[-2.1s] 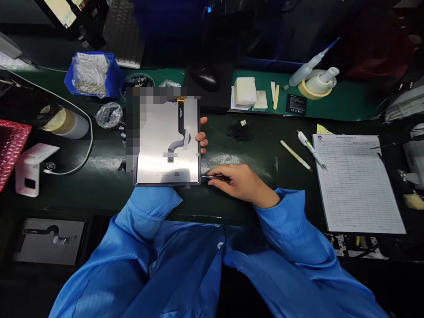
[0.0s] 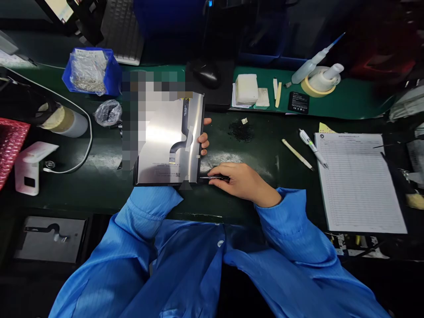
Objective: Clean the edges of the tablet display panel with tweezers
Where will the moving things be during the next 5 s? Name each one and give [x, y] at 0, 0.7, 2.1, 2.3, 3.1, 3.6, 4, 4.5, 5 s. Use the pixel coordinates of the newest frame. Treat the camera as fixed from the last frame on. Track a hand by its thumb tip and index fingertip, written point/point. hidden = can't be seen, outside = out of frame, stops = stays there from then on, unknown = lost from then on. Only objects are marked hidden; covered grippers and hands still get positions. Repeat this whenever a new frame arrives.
silver-backed tablet display panel: [170, 136] [166, 137] [165, 136] [164, 137] [165, 135] [164, 136] stops
left hand: [186, 120]/[209, 122] [173, 114]/[200, 115] [171, 113]/[198, 112] [172, 113]/[198, 112] [171, 113]/[198, 112] [169, 111]/[197, 111] [168, 112]/[196, 110] [163, 112]/[195, 110] [161, 110]/[192, 110]

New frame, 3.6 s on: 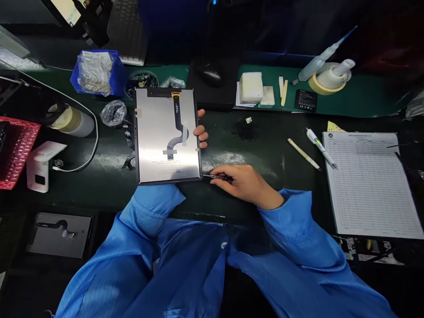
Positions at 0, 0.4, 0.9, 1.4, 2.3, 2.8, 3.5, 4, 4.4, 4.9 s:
silver-backed tablet display panel: [168, 135] [168, 136] [167, 134] [165, 136] [163, 136] [163, 138] [161, 139] [155, 139] [153, 140] [163, 140]
metal tweezers: [218, 177] [218, 177] [217, 174] [217, 176] [218, 172] [218, 171] [221, 169] [222, 166] [221, 166] [233, 155]
left hand: [173, 110]/[200, 110] [171, 111]/[200, 109] [166, 111]/[199, 109] [165, 109]/[196, 108] [166, 106]/[189, 106] [165, 112]/[187, 105] [166, 113]/[179, 103] [163, 112]/[172, 101] [161, 114]/[171, 101] [176, 112]/[192, 102]
right hand: [212, 178]/[210, 176] [213, 178]/[210, 176] [214, 177]/[209, 177] [214, 177]/[209, 175] [214, 174]/[211, 173] [216, 172]/[211, 172] [216, 171]/[212, 168] [217, 169]/[212, 166] [217, 167]/[213, 164] [230, 155]/[222, 156]

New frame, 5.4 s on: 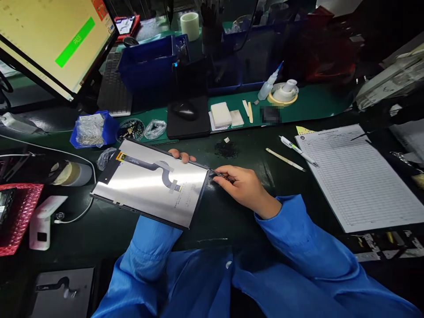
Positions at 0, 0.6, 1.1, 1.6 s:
left hand: [144, 157]/[174, 158] [146, 158]/[174, 158] [148, 156]/[174, 157] [153, 154]/[173, 158]

